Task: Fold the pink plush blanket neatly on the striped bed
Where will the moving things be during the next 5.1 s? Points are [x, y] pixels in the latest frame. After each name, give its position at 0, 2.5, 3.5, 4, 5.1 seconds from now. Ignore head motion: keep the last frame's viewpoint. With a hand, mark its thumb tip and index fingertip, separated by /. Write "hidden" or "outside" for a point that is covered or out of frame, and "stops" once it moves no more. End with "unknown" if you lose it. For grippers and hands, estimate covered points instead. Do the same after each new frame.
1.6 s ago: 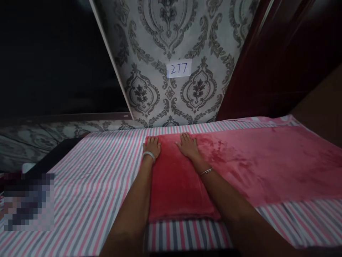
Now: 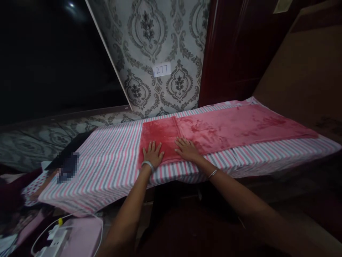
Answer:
pink plush blanket: [214, 133] [173, 143] [183, 140] [178, 142] [169, 140]
left hand: [162, 151]/[159, 143] [100, 167]/[95, 168] [148, 159]/[148, 152] [151, 135]/[147, 129] [152, 123]/[149, 121]
right hand: [174, 149]/[173, 141] [136, 133]/[136, 128] [145, 135]/[144, 130] [189, 129]/[188, 124] [231, 108]/[234, 113]

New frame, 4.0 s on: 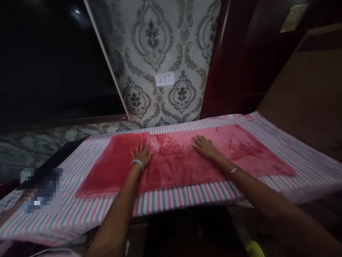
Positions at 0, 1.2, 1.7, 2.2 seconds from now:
pink plush blanket: [181, 160] [171, 155] [171, 153] [175, 153]
left hand: [150, 150]/[147, 143] [153, 135]/[149, 133] [153, 136]/[149, 133] [158, 139]/[153, 133]
right hand: [193, 145]/[192, 138] [238, 123]/[241, 129] [241, 122]/[243, 128] [266, 145]/[268, 153]

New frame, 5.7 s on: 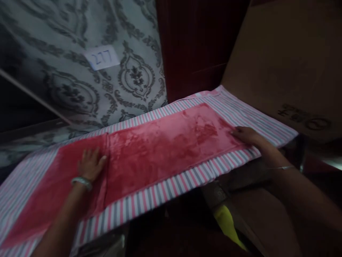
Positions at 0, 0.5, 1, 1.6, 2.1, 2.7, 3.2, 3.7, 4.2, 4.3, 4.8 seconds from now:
pink plush blanket: [140, 157] [153, 154] [140, 162] [115, 171] [114, 171] [115, 168] [115, 168] [110, 173] [109, 176] [109, 175] [110, 171]
left hand: [106, 159]/[101, 151] [117, 168]/[114, 158] [81, 172]/[90, 162] [123, 154]/[121, 154] [131, 139]/[125, 128] [124, 146]/[120, 136] [126, 152]/[120, 141] [127, 173]/[117, 155] [119, 155]/[115, 142] [118, 156]/[114, 141] [126, 179]/[119, 159]

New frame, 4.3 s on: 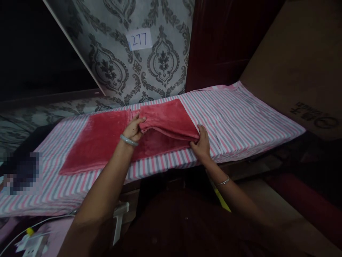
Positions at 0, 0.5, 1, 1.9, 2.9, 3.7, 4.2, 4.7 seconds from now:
left hand: [146, 120]/[143, 109] [146, 144]/[141, 129] [144, 125]/[138, 115] unknown
right hand: [192, 141]/[199, 125] [196, 144]/[190, 135] [168, 137]/[165, 129] [166, 114]/[167, 110] [169, 121]/[169, 115] stops

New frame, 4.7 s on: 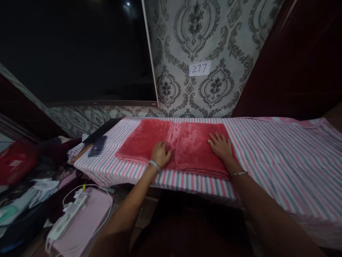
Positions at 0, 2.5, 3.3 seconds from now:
pink plush blanket: [174, 145] [148, 142] [169, 139]
left hand: [171, 152]/[170, 144] [123, 133]/[123, 135] [143, 130]/[146, 133]
right hand: [209, 140]/[210, 134] [168, 134]/[171, 132] [185, 121]/[183, 118]

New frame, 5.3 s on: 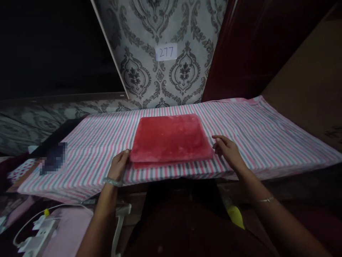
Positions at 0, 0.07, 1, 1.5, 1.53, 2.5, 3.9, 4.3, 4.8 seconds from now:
left hand: [133, 150]/[133, 155] [134, 149]/[134, 154] [142, 140]/[138, 135] [142, 141]/[137, 133] [142, 138]/[137, 132] unknown
right hand: [213, 138]/[210, 137] [214, 143]/[209, 142] [199, 130]/[199, 125] [199, 131]/[199, 122] [199, 129]/[198, 122] [193, 118]/[193, 115] [205, 151]/[209, 141] [209, 146]/[212, 135] [177, 114]/[179, 113]

